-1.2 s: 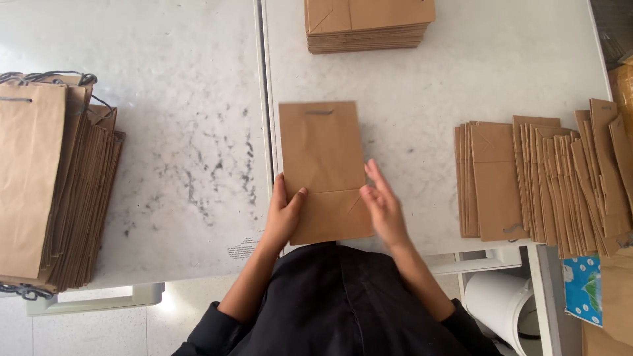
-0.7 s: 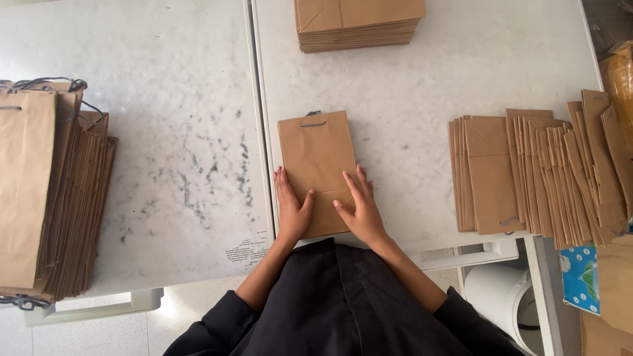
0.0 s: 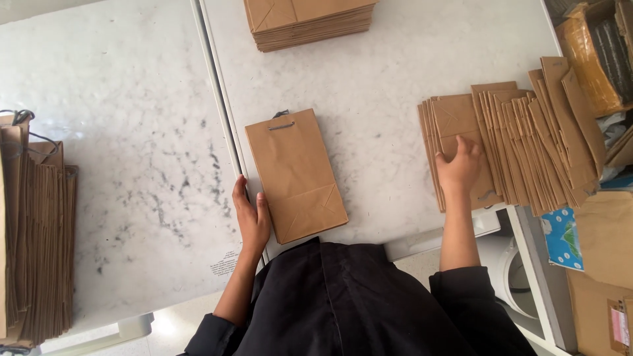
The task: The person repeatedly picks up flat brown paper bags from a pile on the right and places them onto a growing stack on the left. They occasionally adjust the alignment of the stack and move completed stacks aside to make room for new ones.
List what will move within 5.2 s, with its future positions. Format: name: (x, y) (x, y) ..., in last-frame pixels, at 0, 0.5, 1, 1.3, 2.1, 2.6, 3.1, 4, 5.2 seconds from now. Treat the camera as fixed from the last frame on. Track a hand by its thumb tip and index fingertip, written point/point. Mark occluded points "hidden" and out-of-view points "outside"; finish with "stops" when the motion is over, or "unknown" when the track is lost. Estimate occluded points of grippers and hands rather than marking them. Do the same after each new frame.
brown paper bag with gray handle: (465, 151) (490, 105) (285, 183) (283, 175) (290, 171) (297, 171) (297, 171) hidden hidden
brown paper bag with gray handle: hidden (464, 146) (464, 146) (464, 146) (464, 146) (464, 146) (466, 143) (301, 189) (296, 177)
left hand: (260, 194)/(241, 177) (244, 188)/(236, 174) (283, 205)/(272, 185) (275, 190)/(265, 177) (275, 192)/(252, 169) (275, 189)/(257, 172) (259, 187)/(255, 176) (275, 198)/(274, 189) (286, 192)/(251, 171)
right hand: (435, 154)/(457, 136) (507, 134)/(507, 122) (325, 179)/(318, 167) (322, 180)/(323, 159) (319, 191)/(318, 170) (415, 153)/(429, 135) (444, 152)/(461, 145) (356, 177)/(349, 160) (367, 161)/(386, 137)

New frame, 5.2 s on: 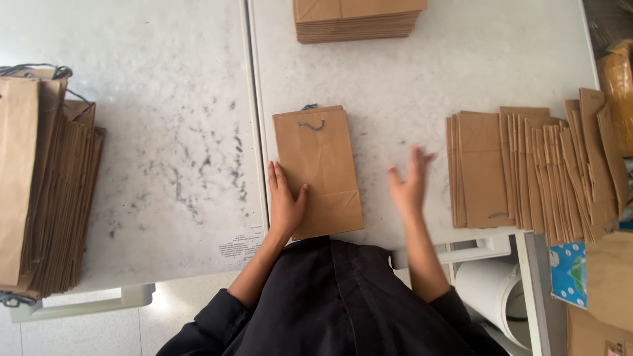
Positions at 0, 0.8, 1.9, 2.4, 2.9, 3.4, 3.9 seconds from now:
brown paper bag with gray handle: (483, 169) (485, 167) (328, 175) (317, 167) (316, 173) stops
left hand: (307, 187)/(276, 161) (298, 184)/(268, 163) (317, 203)/(312, 195) (313, 188)/(277, 164) (312, 191)/(277, 167) (312, 191)/(276, 166) (297, 188)/(246, 160)
right hand: (391, 168)/(414, 147) (457, 161)/(474, 155) (383, 188)/(372, 170) (334, 193)/(360, 159) (348, 180)/(375, 151) (448, 170)/(475, 160) (449, 167)/(474, 156)

